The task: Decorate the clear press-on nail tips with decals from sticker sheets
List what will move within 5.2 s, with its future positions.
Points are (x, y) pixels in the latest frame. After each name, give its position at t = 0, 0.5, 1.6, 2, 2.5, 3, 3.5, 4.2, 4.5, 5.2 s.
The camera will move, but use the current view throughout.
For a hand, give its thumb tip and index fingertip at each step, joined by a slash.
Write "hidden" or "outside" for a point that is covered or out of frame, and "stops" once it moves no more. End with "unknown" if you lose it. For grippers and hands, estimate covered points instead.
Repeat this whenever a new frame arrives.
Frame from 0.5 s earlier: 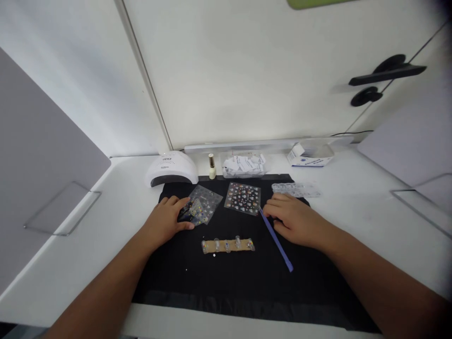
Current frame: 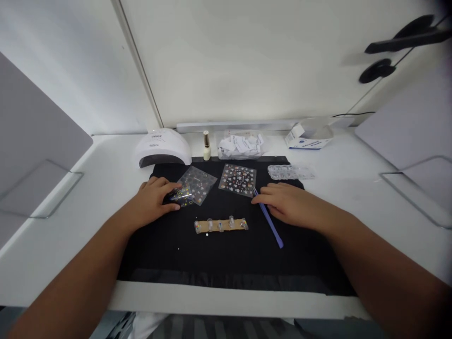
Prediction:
purple tweezers: (268, 218) (271, 210) (302, 184) (347, 193) (284, 198) (281, 189) (285, 194) (261, 250) (308, 247) (299, 254)
clear sticker sheet with white and red decals: (197, 184) (197, 184) (197, 184) (197, 184) (201, 182) (201, 186) (201, 185) (214, 190) (219, 206) (222, 203)
clear sticker sheet with yellow and blue decals: (180, 195) (178, 195) (173, 208) (159, 205) stops
left hand: (180, 204)/(182, 186) (175, 193)/(172, 170) (169, 203)/(173, 200) (164, 184)/(169, 186) (194, 195)/(192, 178) (199, 200)/(193, 175) (197, 197)/(201, 175) (212, 209)/(216, 181) (209, 220)/(206, 174) (200, 217)/(195, 211)
right hand: (269, 202)/(254, 206) (273, 195)/(269, 202) (277, 186)/(283, 187) (303, 178)/(287, 177) (264, 182)/(253, 183) (264, 178)/(254, 179) (271, 183)/(254, 180) (246, 248)/(218, 218) (319, 236)/(272, 214) (317, 244)/(263, 224)

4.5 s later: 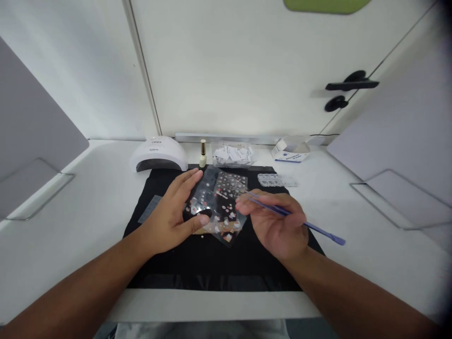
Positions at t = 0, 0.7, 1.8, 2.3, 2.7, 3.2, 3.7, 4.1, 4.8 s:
purple tweezers: (293, 217) (291, 223) (288, 229) (300, 223) (301, 227) (297, 223) (293, 222) (283, 222) (284, 218)
left hand: (207, 216)/(206, 172) (199, 212)/(195, 205) (203, 227)/(213, 209) (200, 226)/(209, 212) (199, 226)/(207, 211) (198, 225)/(206, 213) (200, 227)/(206, 213) (202, 230)/(210, 215) (203, 233)/(209, 215)
right hand: (303, 217)/(264, 202) (301, 224)/(257, 210) (305, 236)/(255, 218) (314, 226)/(267, 211) (311, 230)/(267, 212) (307, 225)/(263, 210) (304, 224)/(261, 212) (294, 223)/(250, 215) (292, 219)/(257, 207)

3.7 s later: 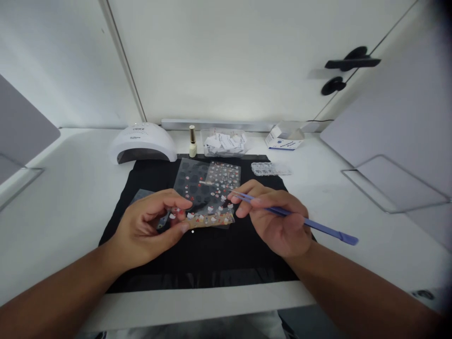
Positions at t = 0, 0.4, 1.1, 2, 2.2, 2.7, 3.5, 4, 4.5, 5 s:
purple tweezers: (293, 216) (280, 216) (282, 211) (281, 211) (276, 219) (284, 228) (282, 231) (276, 230) stops
left hand: (187, 223)/(192, 208) (189, 227)/(197, 210) (190, 230)/(196, 210) (192, 228)/(199, 200) (197, 231)/(201, 204) (200, 232)/(200, 207) (197, 227)/(206, 215) (198, 226)/(210, 217) (199, 228)/(212, 221) (199, 230)/(208, 224)
right hand: (305, 217)/(255, 205) (293, 217)/(242, 209) (291, 212)/(250, 199) (255, 207)/(247, 196) (251, 223)/(241, 205) (258, 242)/(239, 227) (246, 238)/(230, 231) (240, 238)/(225, 229) (241, 242)/(223, 236) (242, 237)/(226, 237)

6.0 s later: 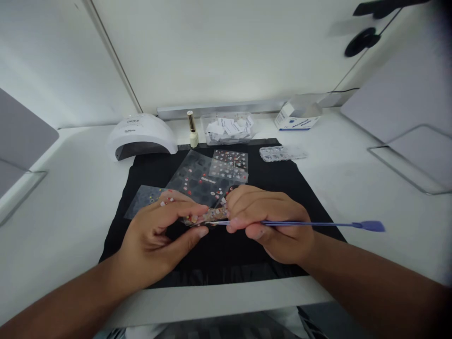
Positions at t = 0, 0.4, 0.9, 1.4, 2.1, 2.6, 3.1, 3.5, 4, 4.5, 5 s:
purple tweezers: (297, 224) (295, 219) (280, 189) (270, 177) (226, 174) (223, 172) (218, 173) stops
clear sticker sheet with white and red decals: (198, 183) (199, 184) (179, 180) (181, 175) stops
left hand: (202, 227)/(209, 212) (202, 224)/(208, 206) (175, 179)/(168, 170) (197, 230)/(194, 200) (184, 223)/(193, 211) (195, 229)/(200, 202) (196, 227)/(200, 210) (195, 225)/(199, 208) (195, 226)/(199, 207) (196, 225)/(200, 214) (196, 223)/(202, 223)
right hand: (248, 233)/(231, 233) (251, 232)/(235, 232) (243, 192)/(241, 194) (240, 179)/(245, 176) (205, 189)/(204, 189) (205, 187)/(203, 187) (201, 186)/(200, 188) stops

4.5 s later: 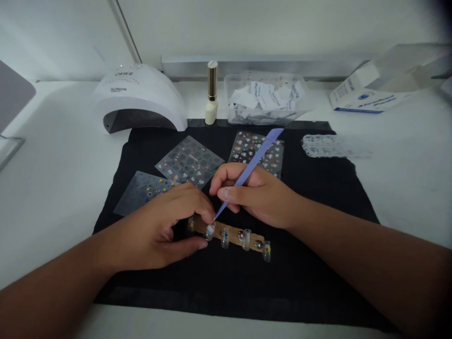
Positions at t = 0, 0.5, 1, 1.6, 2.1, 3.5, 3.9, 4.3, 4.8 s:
purple tweezers: (248, 172) (248, 171) (250, 170) (251, 169) (253, 169) (274, 162) (277, 170) (268, 169) hidden
clear sticker sheet with white and red decals: (188, 163) (188, 163) (188, 163) (188, 163) (188, 163) (197, 161) (198, 165) (201, 170) hidden
left hand: (203, 239)/(211, 229) (205, 237)/(213, 241) (206, 233)/(211, 238) (209, 233)/(219, 231) (206, 233)/(223, 237) (193, 187)/(188, 151) (192, 183)/(190, 151) (194, 182)/(191, 151) (140, 214)/(121, 157)
right hand: (216, 193)/(215, 194) (216, 193)/(215, 195) (225, 183)/(223, 185) (226, 185)/(224, 186) (228, 181)/(226, 183) (238, 160)/(234, 170) (237, 161)/(234, 173) (231, 159)/(225, 170) unknown

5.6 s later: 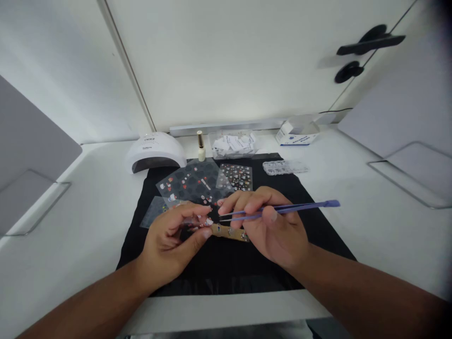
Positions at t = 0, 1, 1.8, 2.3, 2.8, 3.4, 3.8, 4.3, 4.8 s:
purple tweezers: (277, 210) (280, 221) (285, 229) (285, 231) (283, 227) (279, 237) (277, 238) (275, 231) (275, 229)
clear sticker sheet with white and red decals: (194, 186) (195, 187) (198, 188) (196, 192) (197, 192) (203, 193) (206, 193) (204, 196) (203, 198)
right hand: (267, 209)/(250, 215) (248, 225)/(235, 226) (241, 229)/(233, 227) (240, 233)/(232, 232) (245, 232)/(235, 230) (246, 240)/(233, 238) (245, 241)/(233, 238) (244, 234)/(235, 233) (242, 230)/(232, 231)

